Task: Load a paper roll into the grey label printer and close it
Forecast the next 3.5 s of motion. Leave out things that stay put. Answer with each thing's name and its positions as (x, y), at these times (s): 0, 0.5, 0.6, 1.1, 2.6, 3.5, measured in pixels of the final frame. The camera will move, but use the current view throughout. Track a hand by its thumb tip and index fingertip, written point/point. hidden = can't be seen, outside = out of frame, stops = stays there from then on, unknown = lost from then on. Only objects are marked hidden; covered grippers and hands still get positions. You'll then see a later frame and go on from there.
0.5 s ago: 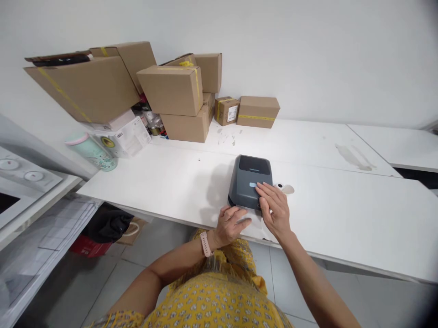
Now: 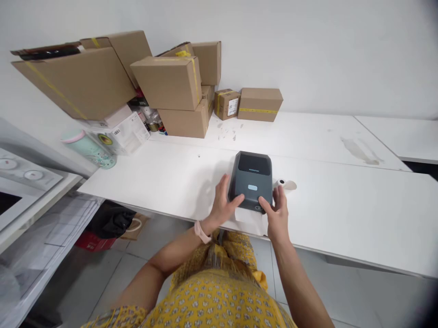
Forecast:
grey label printer: (251, 181) (252, 179) (252, 179) (251, 179) (251, 181) (253, 171)
left hand: (242, 197)/(236, 180) (246, 195)/(247, 197) (246, 195)/(248, 193) (244, 199)/(243, 186) (234, 198)/(230, 183) (230, 167)/(231, 160)
right hand: (262, 197)/(272, 184) (256, 191)/(253, 193) (255, 191)/(252, 191) (261, 195)/(271, 184) (265, 202)/(264, 188) (281, 145)/(298, 126)

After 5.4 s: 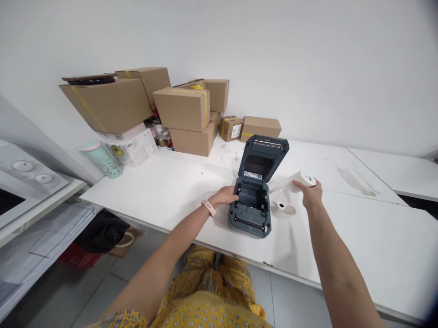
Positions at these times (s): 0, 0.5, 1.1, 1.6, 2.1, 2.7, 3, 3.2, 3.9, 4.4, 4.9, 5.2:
large white paper roll: (305, 182) (291, 188) stops
small white paper roll: (281, 207) (281, 207) (281, 206) (257, 199) (248, 200) (253, 204) (253, 204) (253, 204) (250, 205) stops
left hand: (235, 199)/(236, 200) (236, 200)/(236, 199) (236, 199)/(236, 200) (236, 198)/(238, 197) (239, 196)/(242, 185) (239, 200)/(244, 209) (237, 204)/(246, 208) (240, 210)/(244, 210) (241, 226)/(247, 223) (243, 225)/(241, 226) (240, 220)/(239, 224) (245, 222)/(244, 226)
right hand: (293, 180)/(308, 176) (289, 188)/(304, 183) (280, 209)/(277, 204) (254, 197)/(248, 190) (243, 200)/(242, 190) (246, 204)/(247, 201) (248, 203)/(244, 201) stops

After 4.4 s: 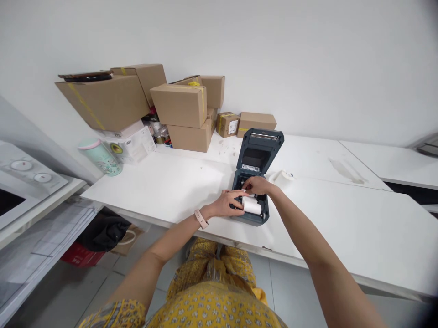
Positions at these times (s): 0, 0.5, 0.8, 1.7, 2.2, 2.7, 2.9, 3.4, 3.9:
left hand: (243, 213)/(242, 214) (240, 209)/(239, 212) (245, 211)/(245, 214) (247, 204)/(249, 206) (246, 208)/(247, 208) (245, 216)/(244, 218) (245, 217)/(245, 219) (245, 223)/(245, 224) (248, 221)/(246, 220)
right hand: (246, 195)/(243, 190) (246, 193)/(243, 190) (246, 193)/(243, 190) (247, 192)/(243, 189) (247, 189)/(243, 187) (245, 192)/(243, 191) (245, 192)/(242, 191) (244, 189)/(248, 194) (277, 120)/(275, 117)

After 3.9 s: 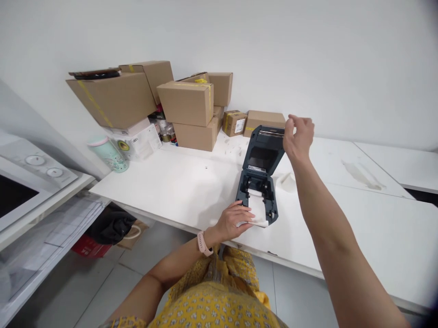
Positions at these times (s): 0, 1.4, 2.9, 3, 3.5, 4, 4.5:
grey label printer: (259, 179) (258, 193) (256, 195) (256, 195) (256, 195) (256, 195) (262, 193)
left hand: (254, 225)/(252, 224) (252, 231)/(254, 208) (258, 234)/(249, 243) (257, 234)/(248, 243) (255, 232)/(247, 244) (232, 203)/(233, 211) (243, 199)/(248, 192)
right hand: (289, 120)/(287, 116) (272, 220)/(263, 205) (262, 199)/(261, 187) (261, 198)/(261, 187) (261, 197)/(260, 187) (259, 197)/(261, 185) (290, 204)/(286, 189)

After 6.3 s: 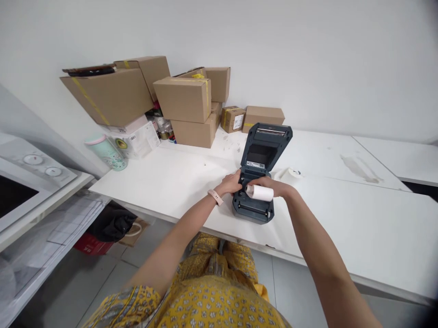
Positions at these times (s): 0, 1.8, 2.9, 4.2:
large white paper roll: (292, 177) (278, 179) (250, 184) (255, 186)
small white paper roll: (257, 191) hidden hidden (284, 192)
left hand: (240, 187)/(244, 172) (240, 186)/(242, 170) (239, 185)/(240, 171) (248, 206)/(251, 208)
right hand: (255, 194)/(249, 190) (283, 180)/(273, 171) (247, 191)/(246, 178) (262, 215)/(257, 208)

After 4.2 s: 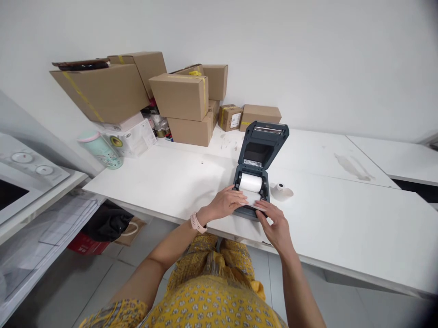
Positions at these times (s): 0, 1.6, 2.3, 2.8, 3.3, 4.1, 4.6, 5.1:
grey label printer: (255, 175) (254, 173) (253, 185) (253, 186) (253, 184) (252, 189) (252, 189) (252, 184)
left hand: (244, 203)/(247, 205) (242, 218)/(246, 219) (241, 217)/(244, 218) (243, 215)/(244, 199) (245, 214)/(245, 200) (249, 215)/(243, 222) (249, 217)/(242, 226) (235, 203)/(232, 189)
right hand: (258, 212)/(253, 205) (280, 112)/(272, 121) (261, 204)/(255, 190) (267, 212)/(256, 198) (268, 213)/(256, 200) (272, 208)/(256, 200) (266, 207)/(254, 197) (257, 203)/(251, 192)

